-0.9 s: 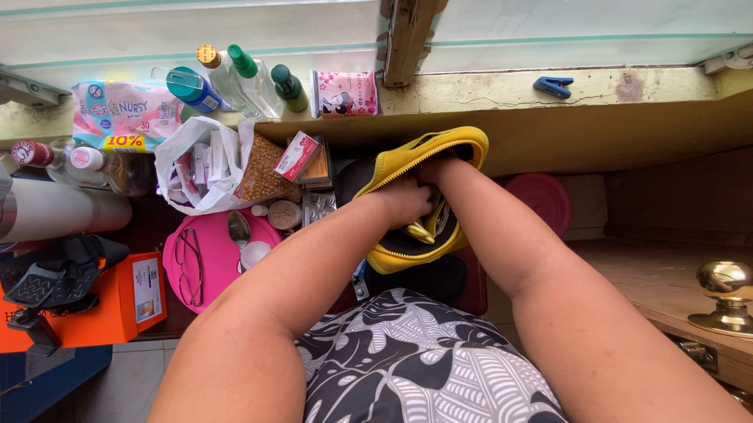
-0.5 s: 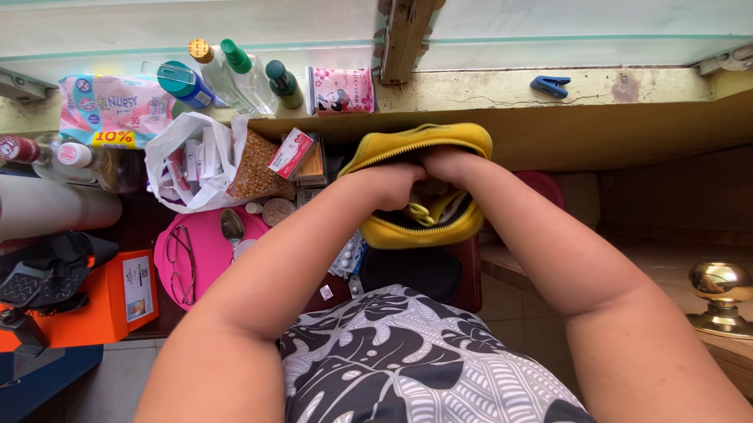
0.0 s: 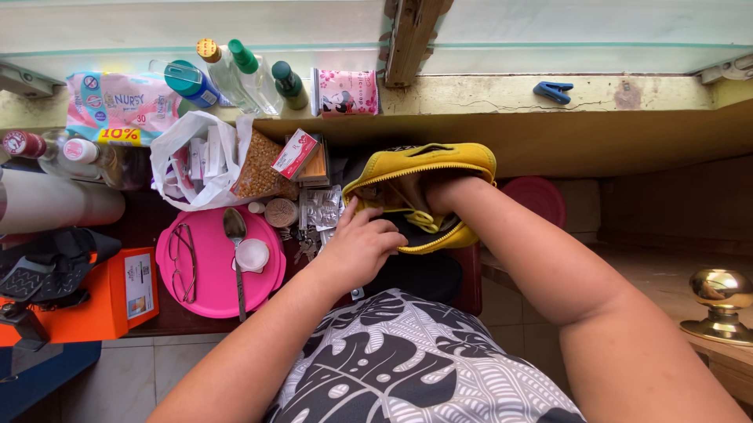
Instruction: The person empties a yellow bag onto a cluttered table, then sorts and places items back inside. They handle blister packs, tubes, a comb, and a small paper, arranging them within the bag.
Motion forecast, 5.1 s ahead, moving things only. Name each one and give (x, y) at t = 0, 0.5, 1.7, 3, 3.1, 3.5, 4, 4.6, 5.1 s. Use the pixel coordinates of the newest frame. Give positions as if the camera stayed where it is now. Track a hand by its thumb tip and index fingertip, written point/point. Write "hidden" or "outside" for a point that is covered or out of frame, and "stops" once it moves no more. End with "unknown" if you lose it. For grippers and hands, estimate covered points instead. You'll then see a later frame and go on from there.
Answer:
yellow zippered bag: (421, 196) (428, 190) (425, 196) (420, 190) (420, 190) (420, 190) (420, 187) (423, 183) (432, 169)
small silver blister pack: (321, 207) (321, 207) (321, 207) (321, 207) (336, 233) (350, 247) (485, 158) stops
left hand: (390, 250)/(403, 242) (395, 250)/(407, 239) (385, 245)/(393, 231) (342, 286)/(334, 292) (337, 293)/(332, 297) (342, 287)/(337, 271) (311, 236)/(312, 221) (335, 222)/(338, 209) (423, 236)/(427, 219)
right hand: (431, 199)/(428, 188) (439, 188)/(427, 156) (438, 196)/(434, 182) (348, 273)/(340, 249) (339, 279)/(331, 240) (337, 262)/(327, 239) (474, 166)/(487, 165) (473, 156)/(493, 157) (474, 169)/(486, 163)

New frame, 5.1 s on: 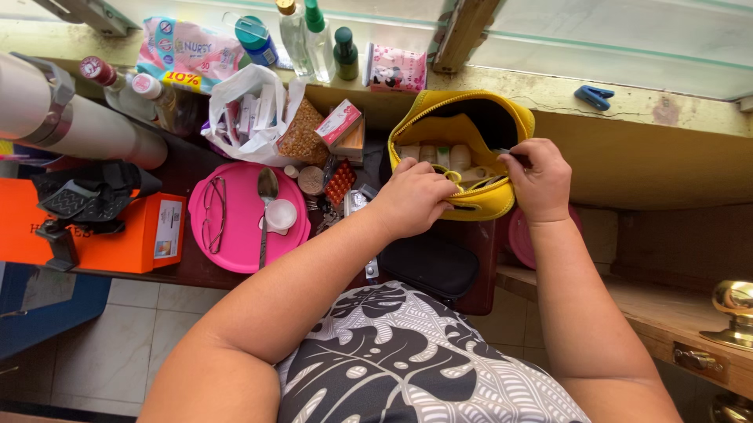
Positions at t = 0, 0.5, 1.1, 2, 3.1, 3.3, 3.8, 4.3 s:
yellow zippered bag: (460, 155) (449, 165) stops
red-orange pill blister pack: (340, 182) (340, 182) (335, 212) (379, 258) (396, 246) (388, 242) (384, 240) (375, 231)
silver and amber blister packs: hidden hidden (317, 204) hidden (345, 223) (339, 220) (338, 214) (345, 220)
left hand: (447, 209)/(453, 194) (328, 189)/(308, 181) (318, 219)/(314, 224) (349, 233)/(332, 226) (342, 240)/(344, 228) (338, 237)/(340, 220) (344, 232)/(344, 212) (345, 239)/(365, 217)
right hand: (501, 156)/(514, 151) (473, 153)/(476, 144) (354, 228)/(357, 210) (387, 238)/(374, 228) (399, 226)/(376, 233) (402, 220)/(367, 227) (391, 245)/(382, 215) (385, 227)/(373, 195)

